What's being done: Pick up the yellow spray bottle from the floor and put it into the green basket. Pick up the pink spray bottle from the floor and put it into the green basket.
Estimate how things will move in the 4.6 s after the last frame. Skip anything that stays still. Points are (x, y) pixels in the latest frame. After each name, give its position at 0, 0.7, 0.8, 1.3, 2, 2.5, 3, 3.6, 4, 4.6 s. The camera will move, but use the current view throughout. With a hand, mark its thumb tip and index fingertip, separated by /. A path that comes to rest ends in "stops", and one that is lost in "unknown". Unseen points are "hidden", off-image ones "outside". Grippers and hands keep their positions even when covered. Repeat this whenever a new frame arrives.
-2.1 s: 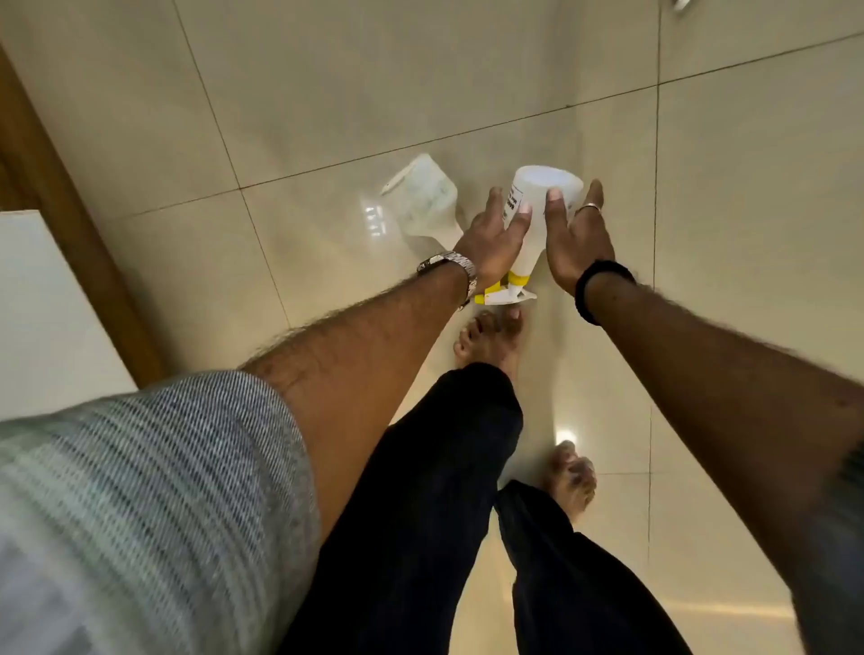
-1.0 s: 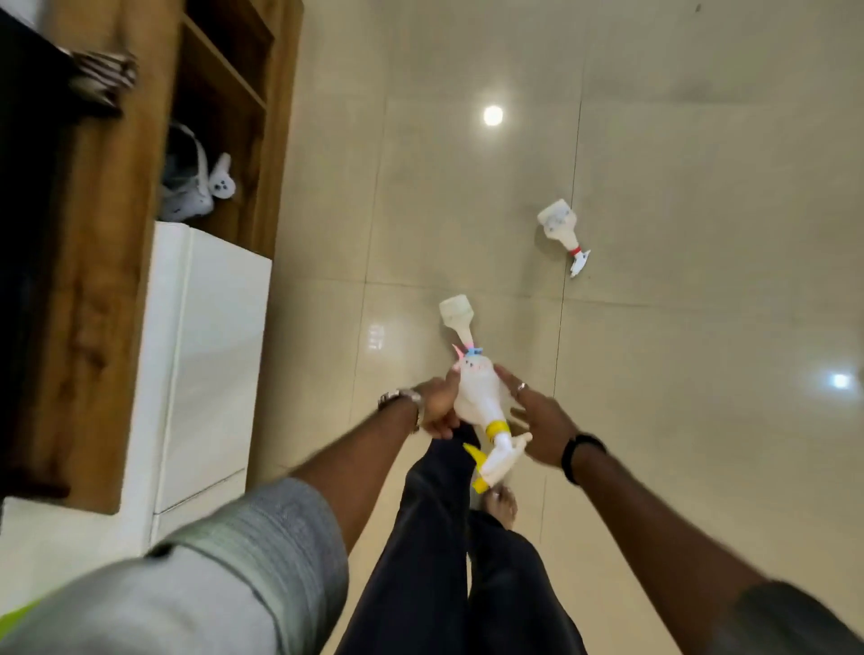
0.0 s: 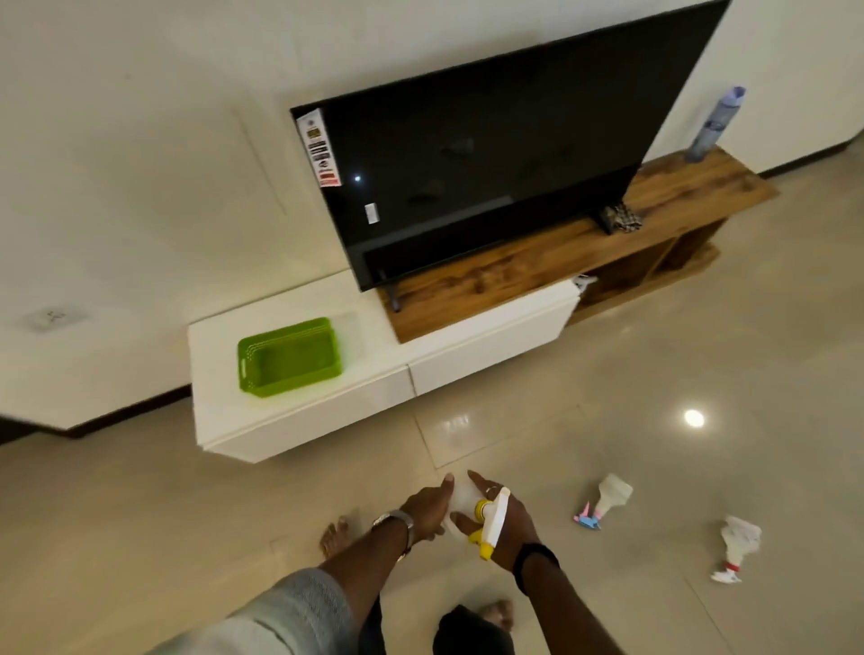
yellow spray bottle: (473, 511) (281, 400) (276, 386) (265, 358) (255, 360) stops
left hand: (446, 470)/(447, 499) (263, 396)/(274, 417) (254, 382)/(267, 405) (252, 400)/(257, 404) (248, 405)/(253, 389) (295, 502)/(295, 490) (454, 547)/(453, 538) (576, 556)/(566, 546) (613, 491)/(602, 488) (628, 478)/(615, 473)
right hand: (457, 520)/(453, 487) (257, 416)/(271, 409) (254, 400)/(269, 393) (250, 363)/(271, 354) (254, 374)/(279, 352) (340, 469)/(351, 441) (488, 571)/(504, 549) (625, 618)/(642, 613) (651, 541)/(661, 542) (627, 496)/(643, 496)

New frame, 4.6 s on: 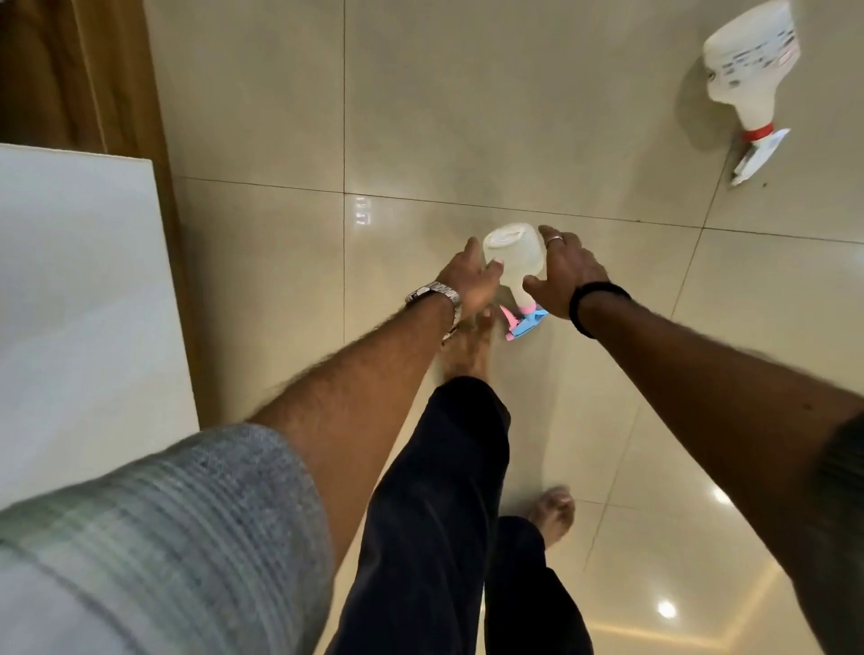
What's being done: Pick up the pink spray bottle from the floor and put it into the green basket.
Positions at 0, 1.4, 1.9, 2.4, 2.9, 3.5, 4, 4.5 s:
pink and blue spray bottle: (518, 267) outside hidden hidden outside outside outside outside
left hand: (501, 261)/(480, 258) outside unknown

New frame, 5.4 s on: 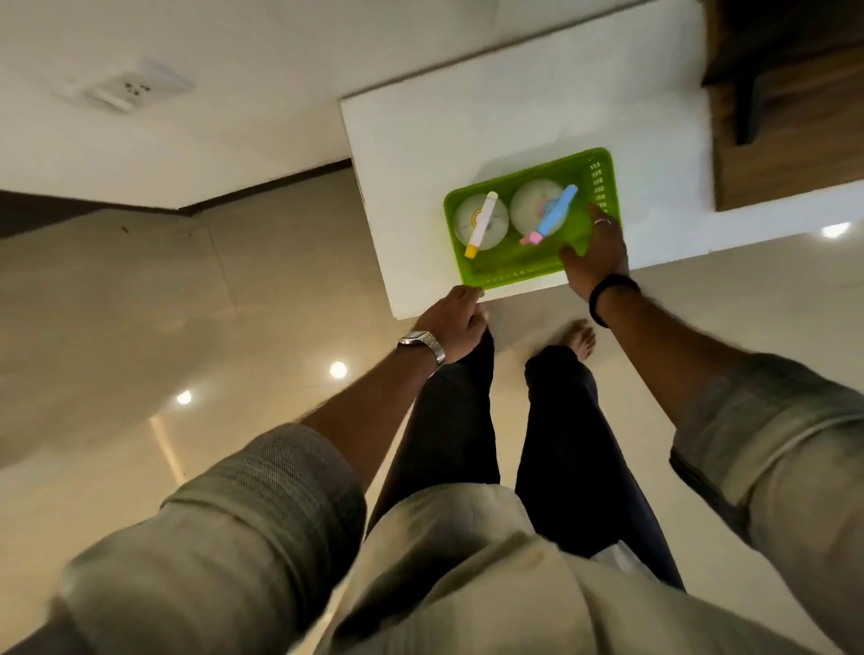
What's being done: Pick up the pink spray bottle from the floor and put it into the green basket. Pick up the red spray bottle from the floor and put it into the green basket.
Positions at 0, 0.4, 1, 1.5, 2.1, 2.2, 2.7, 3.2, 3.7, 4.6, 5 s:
left hand: (480, 318)/(477, 302) (470, 355)/(454, 345) outside outside outside outside outside outside outside outside outside
right hand: (562, 254)/(587, 221) (683, 410)/(700, 376) outside outside outside outside outside outside outside outside outside

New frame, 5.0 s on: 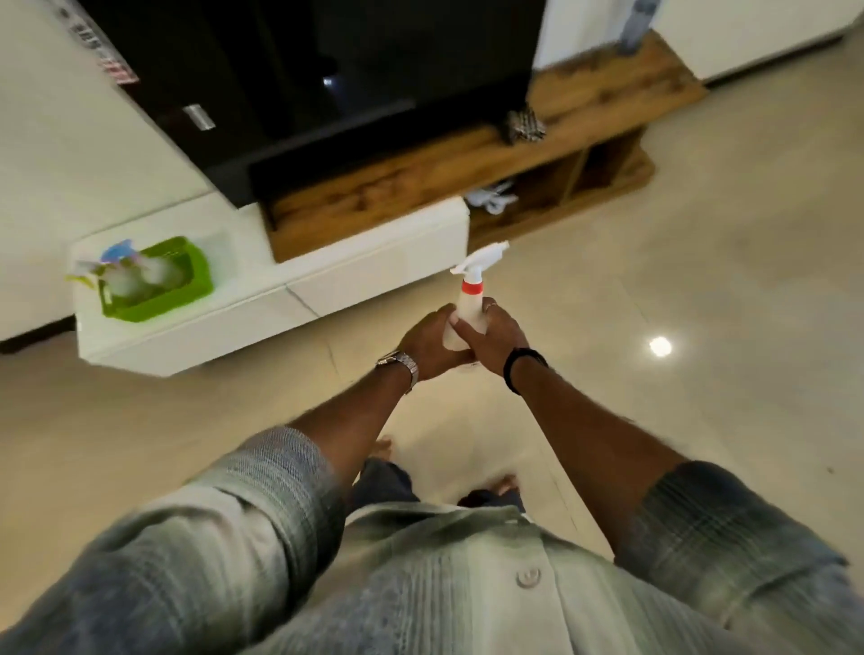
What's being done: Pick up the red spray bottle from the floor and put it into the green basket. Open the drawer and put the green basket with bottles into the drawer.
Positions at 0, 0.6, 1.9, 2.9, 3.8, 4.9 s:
red and white spray bottle: (468, 308) (201, 324) (158, 255) (182, 271) stops
white drawer: (203, 338) (203, 338) hidden hidden (191, 325) (206, 360)
left hand: (475, 354)/(458, 321) (203, 354)/(185, 330) (135, 290)/(128, 283) (136, 323)/(119, 301) (117, 361)/(98, 355) (184, 435)/(179, 408)
right hand: (443, 316)/(460, 312) (164, 335)/(194, 325) (140, 255)/(163, 247) (178, 279)/(193, 265) (207, 332)/(221, 314) (225, 421)/(236, 384)

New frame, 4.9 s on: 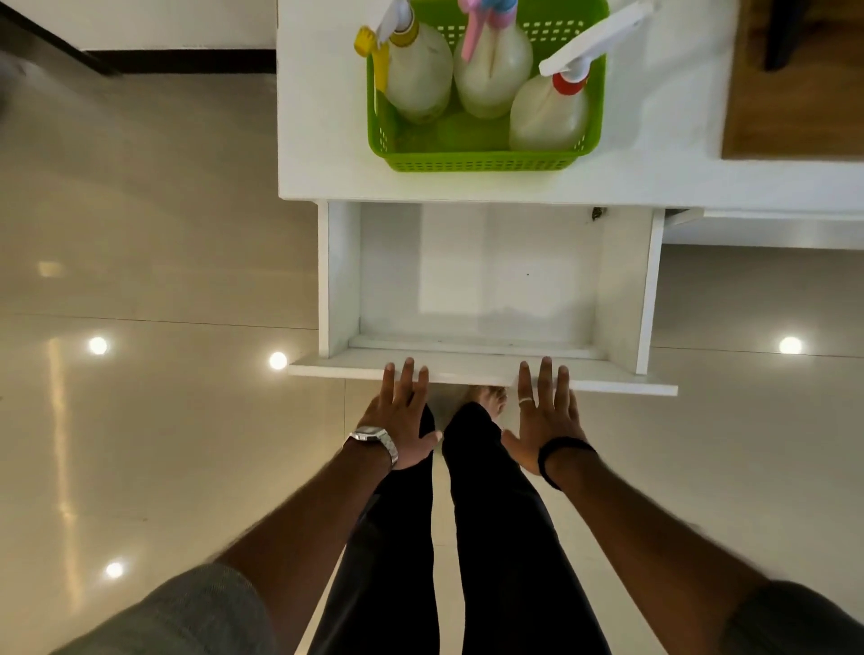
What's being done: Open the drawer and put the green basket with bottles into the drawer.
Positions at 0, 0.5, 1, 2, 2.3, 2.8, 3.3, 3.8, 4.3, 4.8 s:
yellow spray bottle: (412, 62) (412, 62) (412, 62) (410, 79) (398, 179) (385, 318) (382, 325) stops
pink and blue spray bottle: (493, 57) (493, 57) (493, 57) (491, 78) (480, 181) (440, 316) (433, 329) (426, 326) stops
red and white spray bottle: (555, 105) (555, 105) (555, 105) (549, 131) (533, 240) (478, 354) (464, 360) stops
green plastic basket: (486, 84) (486, 84) (486, 84) (483, 105) (469, 206) (435, 333) (424, 340) stops
white drawer: (483, 297) (479, 312) (479, 322) (479, 322) (479, 322) (479, 322) (479, 322) (479, 322) (479, 322) (483, 313)
left hand: (439, 432)/(422, 366) (436, 465)/(423, 403) (429, 454)/(421, 410) (318, 46)/(384, 93) (297, 164)/(369, 192) (338, 295)/(378, 319) (353, 297)/(367, 330) (354, 304)/(362, 319) (379, 430)/(413, 453) (350, 380)/(385, 408)
right hand: (503, 429)/(528, 365) (500, 464)/(526, 402) (503, 456)/(527, 410) (651, 44)/(586, 92) (629, 192)/(563, 208) (534, 308)/(498, 324) (506, 316)/(489, 339) (514, 331)/(510, 347) (544, 450)/(516, 461) (572, 391)/(538, 405)

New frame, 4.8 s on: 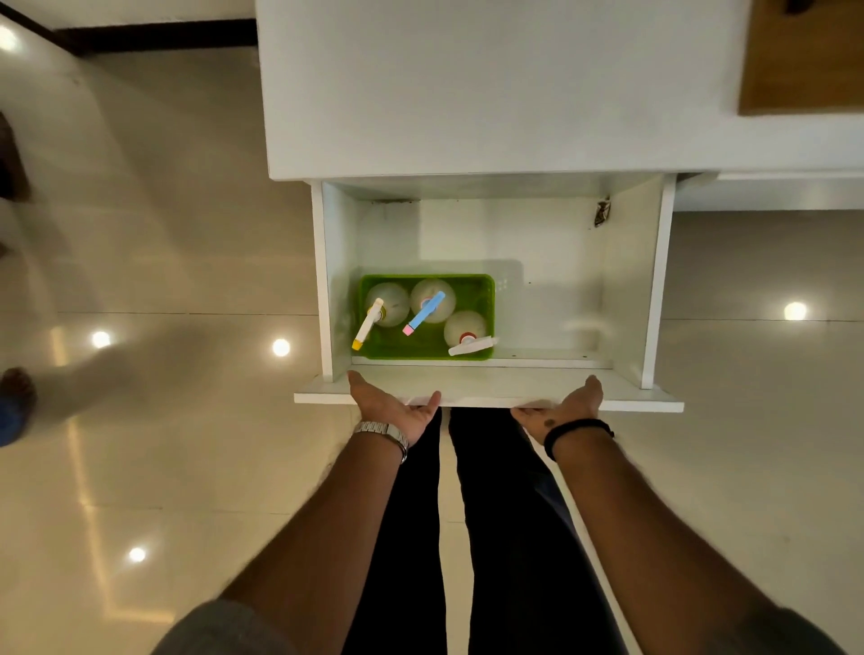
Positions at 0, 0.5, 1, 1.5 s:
white drawer: (489, 293) (491, 256) (493, 215) (487, 182)
left hand: (356, 367)/(393, 393) (349, 289)/(399, 315) (337, 195)/(416, 225) (314, 159)/(399, 182)
right hand: (583, 368)/(547, 384) (588, 294)/(554, 320) (603, 204)/(576, 239) (603, 147)/(551, 171)

